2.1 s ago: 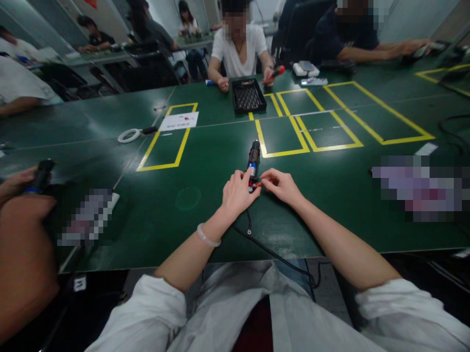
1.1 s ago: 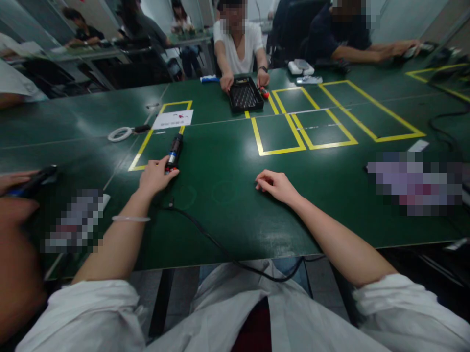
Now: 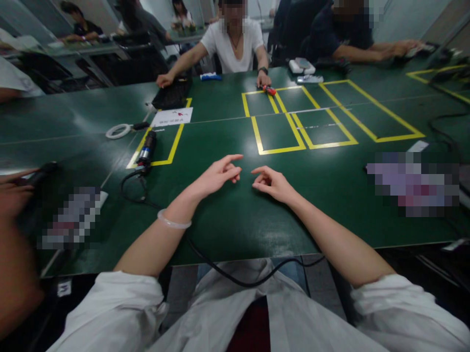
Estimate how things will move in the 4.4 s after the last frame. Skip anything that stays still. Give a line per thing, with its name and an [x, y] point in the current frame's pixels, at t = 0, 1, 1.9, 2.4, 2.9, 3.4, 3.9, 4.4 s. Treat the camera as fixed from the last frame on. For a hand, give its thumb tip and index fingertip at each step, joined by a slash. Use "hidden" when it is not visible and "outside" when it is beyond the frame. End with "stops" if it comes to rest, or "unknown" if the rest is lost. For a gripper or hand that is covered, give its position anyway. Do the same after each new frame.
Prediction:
black and blue corded electric screwdriver: [147, 151] [147, 151] [147, 151] [147, 151] [147, 151] [147, 151] [161, 153] [175, 156]
left hand: [241, 170]/[244, 158] [254, 184]/[252, 184] [252, 188]/[249, 181] [252, 187]/[249, 181] [251, 185]/[249, 180] [175, 163]/[166, 154] unknown

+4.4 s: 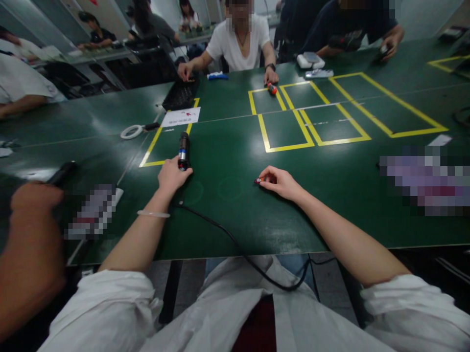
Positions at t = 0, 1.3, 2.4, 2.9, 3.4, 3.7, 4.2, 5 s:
black and blue corded electric screwdriver: [184, 154] [253, 160] [256, 163] [255, 163] [256, 163] [256, 163] [256, 164] [253, 161]
left hand: [193, 169]/[183, 162] [258, 185]/[249, 166] [261, 189]/[254, 167] [261, 188]/[253, 167] [261, 189]/[253, 167] [261, 189]/[254, 166] [261, 189]/[254, 167] [252, 185]/[246, 164]

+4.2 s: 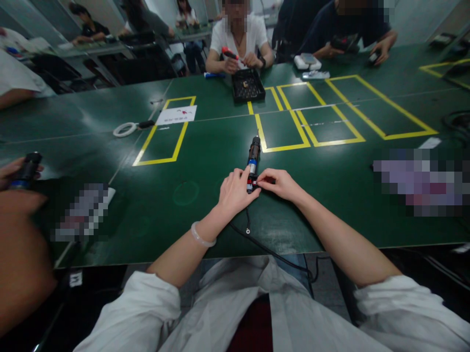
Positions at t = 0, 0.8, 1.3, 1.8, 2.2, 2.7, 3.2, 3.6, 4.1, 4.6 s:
black and blue corded electric screwdriver: [253, 164] [249, 161] [188, 151] [154, 147] [153, 147] [150, 146] [148, 142] [146, 150] stops
small red and black switch part: [256, 183] hidden hidden hidden hidden hidden hidden hidden [249, 175] [250, 176]
left hand: [258, 189]/[251, 167] [248, 186]/[243, 164] [195, 168]/[184, 154] [163, 163]/[150, 152] [163, 163]/[151, 159] [161, 162]/[149, 158] [157, 153]/[150, 153] [243, 163]/[247, 162] [250, 170]/[252, 170] [252, 173]/[251, 177]
right hand: [257, 184]/[258, 184] [260, 177]/[259, 182] [259, 178]/[258, 183] [259, 178]/[257, 183] [259, 176]/[257, 181] [257, 174]/[255, 180] [252, 172]/[254, 178] [254, 169]/[253, 173] [249, 179]/[250, 174] [250, 178]/[252, 173]

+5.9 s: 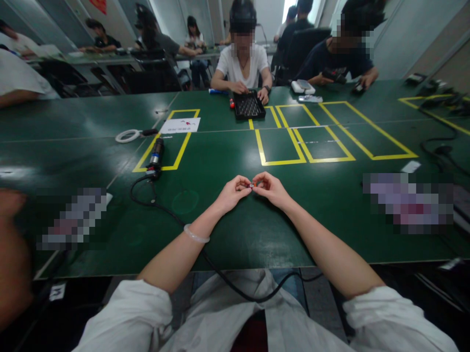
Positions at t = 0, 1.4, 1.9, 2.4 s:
black and blue corded electric screwdriver: [156, 158] [159, 154] [162, 157] [218, 167]
left hand: [253, 190]/[250, 185] [170, 168]/[153, 158] [174, 175]/[161, 164] [225, 188]/[218, 171]

